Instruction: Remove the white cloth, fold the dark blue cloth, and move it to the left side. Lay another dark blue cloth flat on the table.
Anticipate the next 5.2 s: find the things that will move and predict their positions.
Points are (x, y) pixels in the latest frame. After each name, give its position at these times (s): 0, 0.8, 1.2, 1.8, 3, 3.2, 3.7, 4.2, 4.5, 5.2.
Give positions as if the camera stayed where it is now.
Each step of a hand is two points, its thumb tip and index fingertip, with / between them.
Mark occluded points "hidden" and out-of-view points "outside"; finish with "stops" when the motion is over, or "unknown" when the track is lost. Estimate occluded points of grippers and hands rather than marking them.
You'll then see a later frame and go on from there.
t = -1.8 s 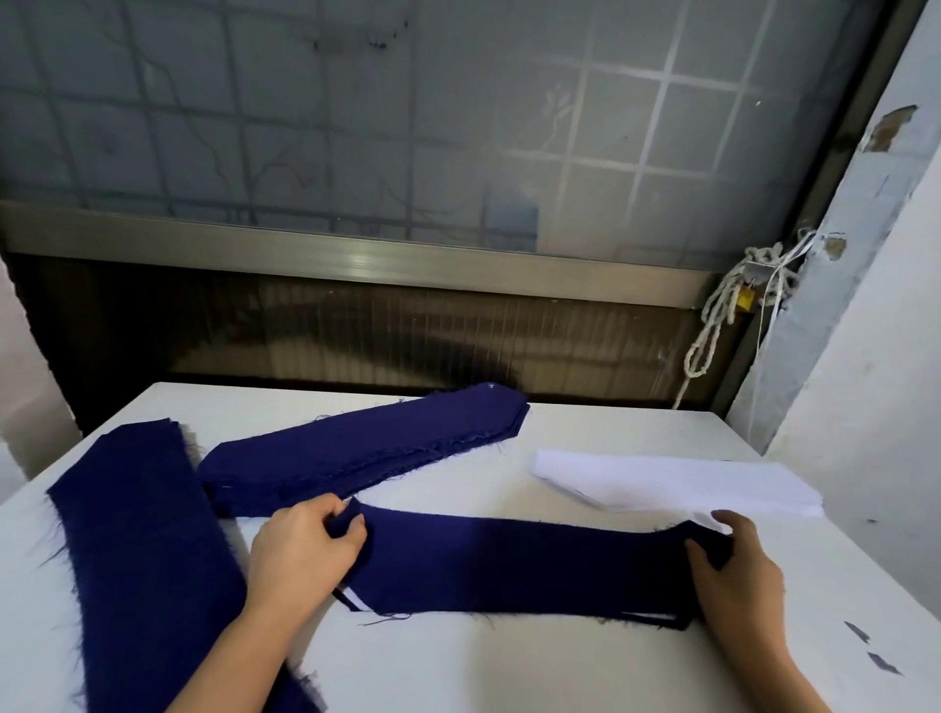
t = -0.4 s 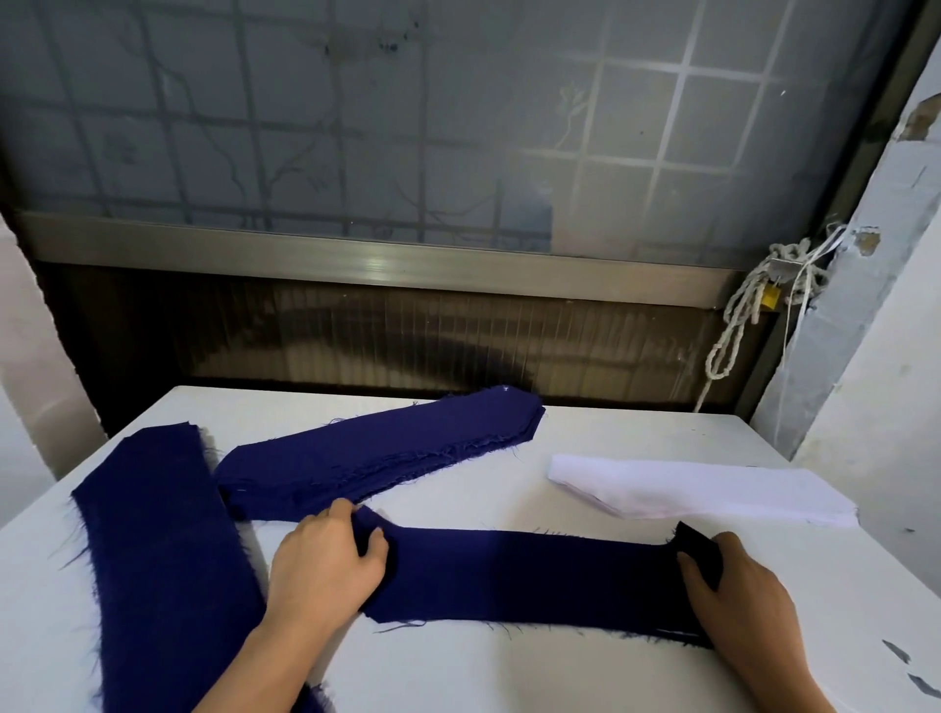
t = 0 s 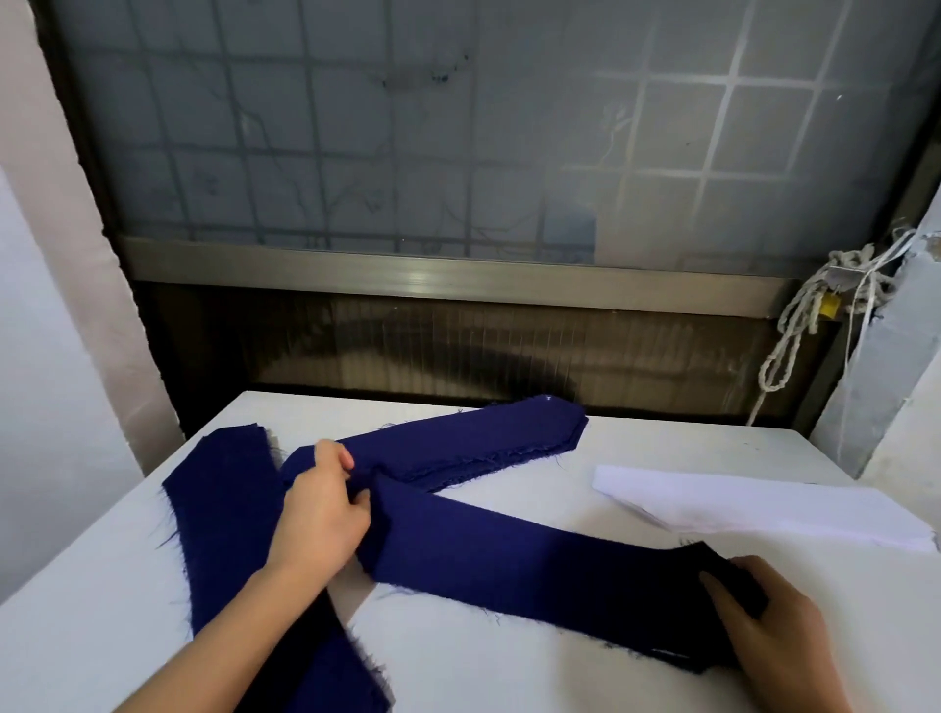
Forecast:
dark blue layered cloth strip: (537, 570) (264, 592) (244, 549) stops
dark blue cloth strip: (448, 438) (448, 438) (447, 442) (452, 440) (595, 571) (564, 553) (571, 533) (577, 573) stops
left hand: (361, 489)/(349, 467) (250, 471)/(247, 431) (336, 456)/(320, 452) (368, 472)/(369, 483) (528, 571)/(525, 553) (435, 492)/(422, 484) (378, 468)/(377, 460) (404, 503)/(399, 500) (412, 523)/(406, 503) (420, 516)/(418, 501)

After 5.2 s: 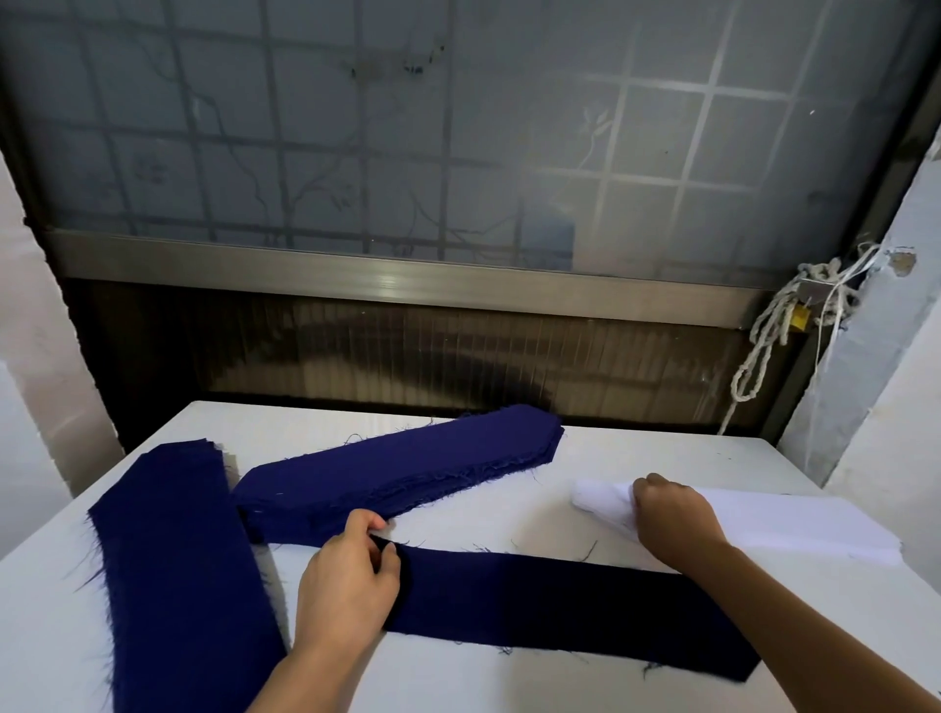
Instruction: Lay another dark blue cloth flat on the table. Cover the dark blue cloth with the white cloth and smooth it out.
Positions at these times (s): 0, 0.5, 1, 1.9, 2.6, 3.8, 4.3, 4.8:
dark blue cloth strip: (551, 604) (567, 604) (557, 643) stops
white cloth strip: (743, 519) (754, 512) (591, 576) (551, 568) (557, 603) (547, 597) (664, 634) (664, 634)
white cloth strip: hidden hidden (735, 518) (735, 518) (735, 518) (737, 518) (751, 520) (597, 578)
left hand: (389, 541)/(386, 526) (396, 538)/(397, 531) (423, 514)/(438, 560) (373, 529)/(367, 539) (385, 543)/(382, 553) (384, 541)/(383, 528) (388, 546)/(394, 537) (396, 501)/(439, 559)
right hand: (639, 505)/(638, 503) (662, 480)/(659, 487) (472, 561)/(470, 562) (738, 578)/(721, 544) (740, 603)/(745, 569) (643, 498)/(638, 508) (669, 493)/(659, 509) (497, 541)/(488, 558)

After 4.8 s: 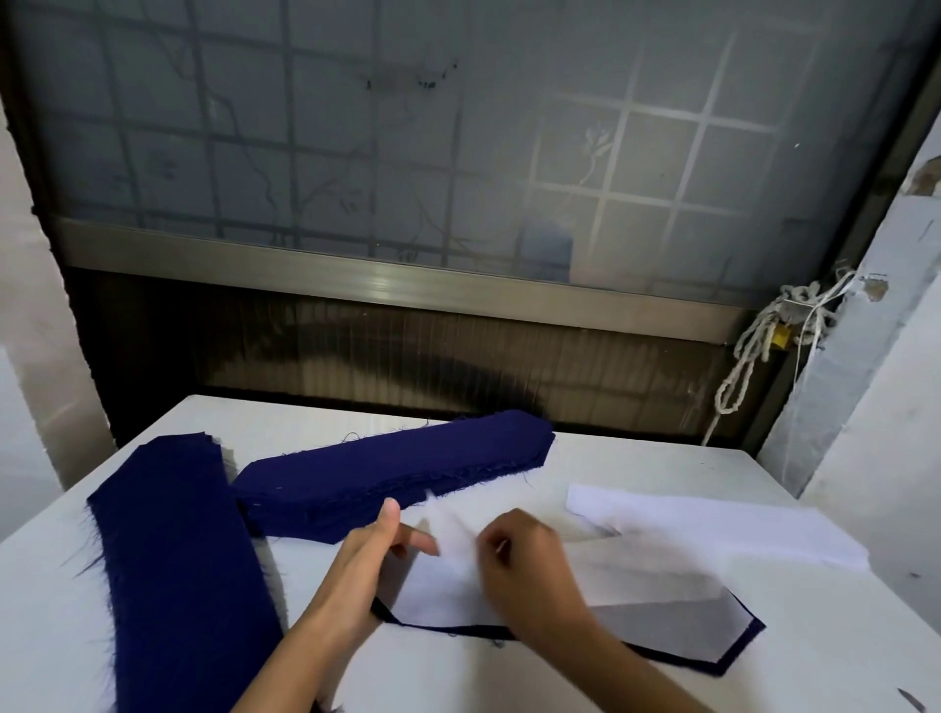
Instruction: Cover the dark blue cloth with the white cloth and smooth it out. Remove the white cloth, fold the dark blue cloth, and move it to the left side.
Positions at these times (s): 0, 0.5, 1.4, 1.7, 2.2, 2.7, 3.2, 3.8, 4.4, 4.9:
white cloth strip: (588, 573) (583, 578) (551, 594) (549, 596) (551, 595) (542, 593) stops
left hand: (398, 496)/(435, 555) (418, 529)/(409, 566) (382, 542)/(366, 569) (383, 544)/(364, 568) (382, 548)/(366, 522) (323, 464)/(308, 467) (319, 466)/(299, 472) (302, 475)/(289, 483) (323, 475)/(313, 489) (292, 474)/(255, 415)
right hand: (492, 538)/(483, 554) (510, 565)/(486, 515) (711, 590)/(720, 565) (718, 624)/(711, 579) (724, 616)/(718, 577) (719, 623)/(712, 590) (715, 631)/(710, 596) (718, 625)/(711, 594) stops

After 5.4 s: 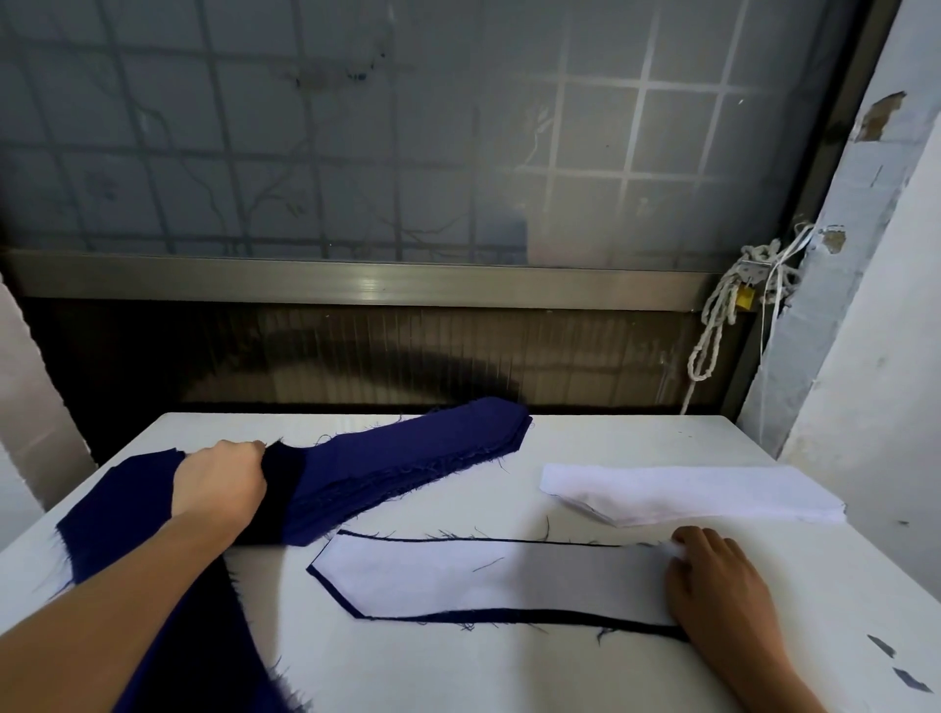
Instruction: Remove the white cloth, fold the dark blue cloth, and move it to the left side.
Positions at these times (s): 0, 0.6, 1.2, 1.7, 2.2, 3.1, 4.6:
dark blue cloth strip: (375, 451) (383, 452) (394, 449) (396, 456) (417, 501) (504, 577) (499, 590)
left hand: (238, 462)/(248, 460) (285, 459)/(281, 462) (360, 509)/(367, 463) (332, 523)/(362, 487) (300, 482)/(301, 473) (360, 528)/(337, 550) (337, 545)/(321, 520)
right hand: (685, 583)/(681, 560) (687, 589)/(681, 563) (659, 548)/(673, 522) (404, 516)/(384, 484) (592, 496)/(581, 492) (696, 574)/(691, 549) (686, 581)/(681, 560)

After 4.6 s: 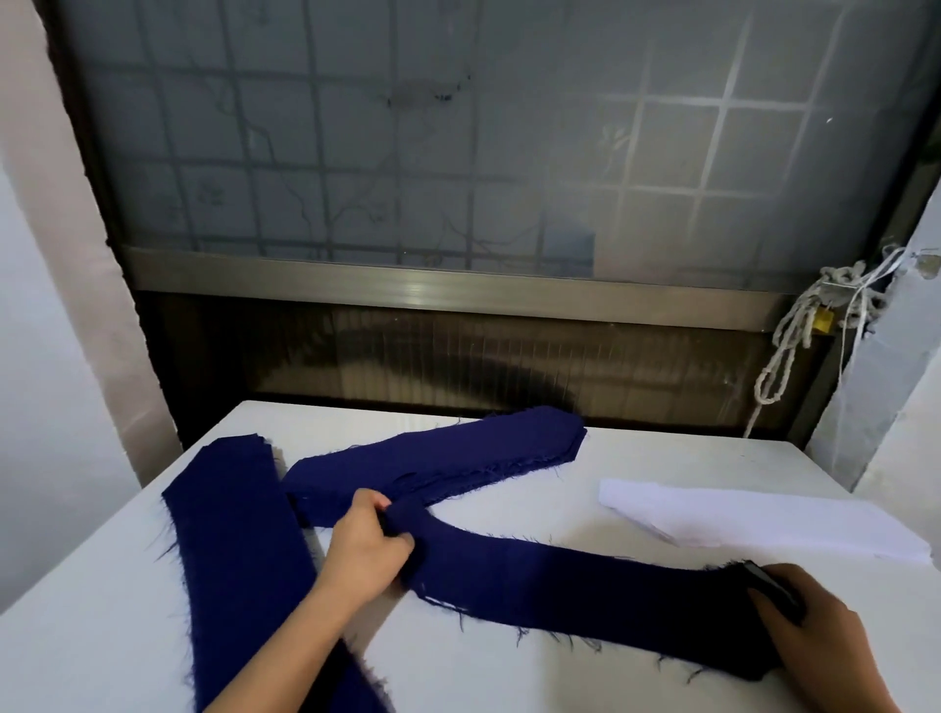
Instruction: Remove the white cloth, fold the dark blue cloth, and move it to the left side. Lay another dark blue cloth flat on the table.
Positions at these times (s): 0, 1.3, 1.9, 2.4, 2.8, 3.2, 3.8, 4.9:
dark blue cloth strip: (573, 592) (260, 606) (252, 578) stops
dark blue cloth strip: (438, 454) (438, 454) (457, 456) (462, 454) (457, 446) (485, 465) (516, 522) (572, 583)
left hand: (405, 536)/(391, 510) (260, 463)/(259, 452) (342, 464)/(337, 470) (370, 469)/(370, 465) (395, 459)/(391, 462) (450, 549)/(479, 526) (399, 527)/(430, 491) (400, 509)/(401, 515)
right hand: (755, 607)/(750, 585) (382, 680)/(382, 606) (638, 613)/(635, 596) (644, 607)/(641, 605) (643, 602)/(641, 603) (622, 604)/(621, 553) (561, 549)/(542, 542) (768, 567)/(768, 579)

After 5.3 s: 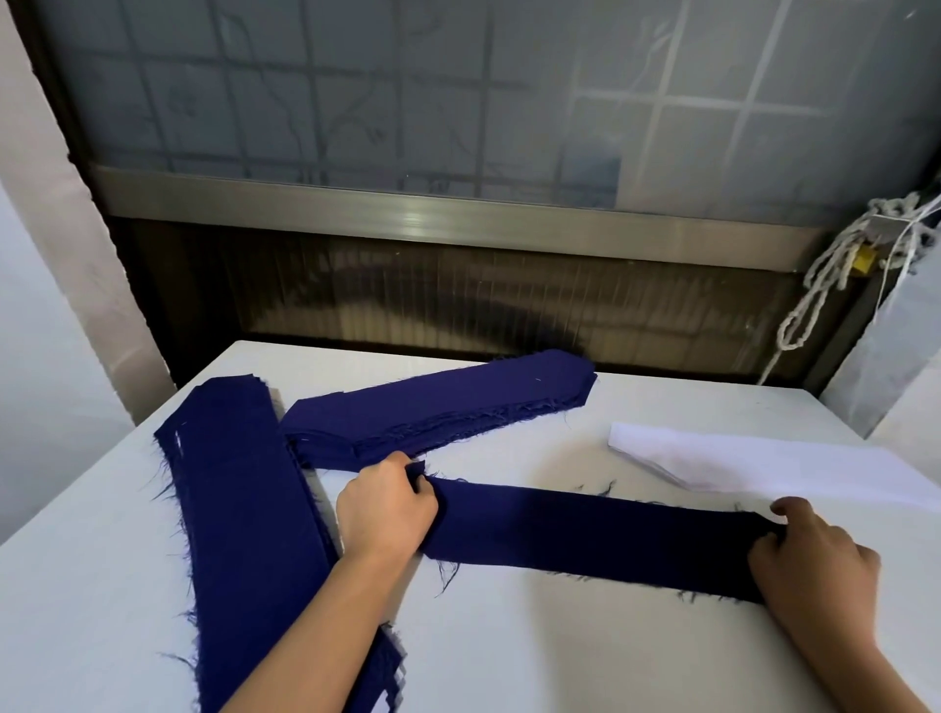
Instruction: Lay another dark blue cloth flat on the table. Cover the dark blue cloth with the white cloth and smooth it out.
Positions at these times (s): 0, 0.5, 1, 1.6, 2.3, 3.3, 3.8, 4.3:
white cloth strip: (769, 465) (769, 465) (769, 465) (772, 461) (779, 461) (785, 459) (802, 461) (785, 460)
left hand: (417, 472)/(415, 469) (419, 471)/(419, 454) (423, 472)/(419, 457) (419, 467)/(412, 457) (421, 466)/(415, 459) (420, 466)/(416, 459) (437, 464)/(440, 448) (432, 461)/(439, 452)
right hand: (782, 553)/(783, 522) (799, 560)/(796, 523) (668, 450)/(667, 443) (664, 444)/(665, 449) (674, 448)/(671, 455) (687, 445)/(682, 460) (717, 419)/(704, 425) (659, 471)/(661, 456)

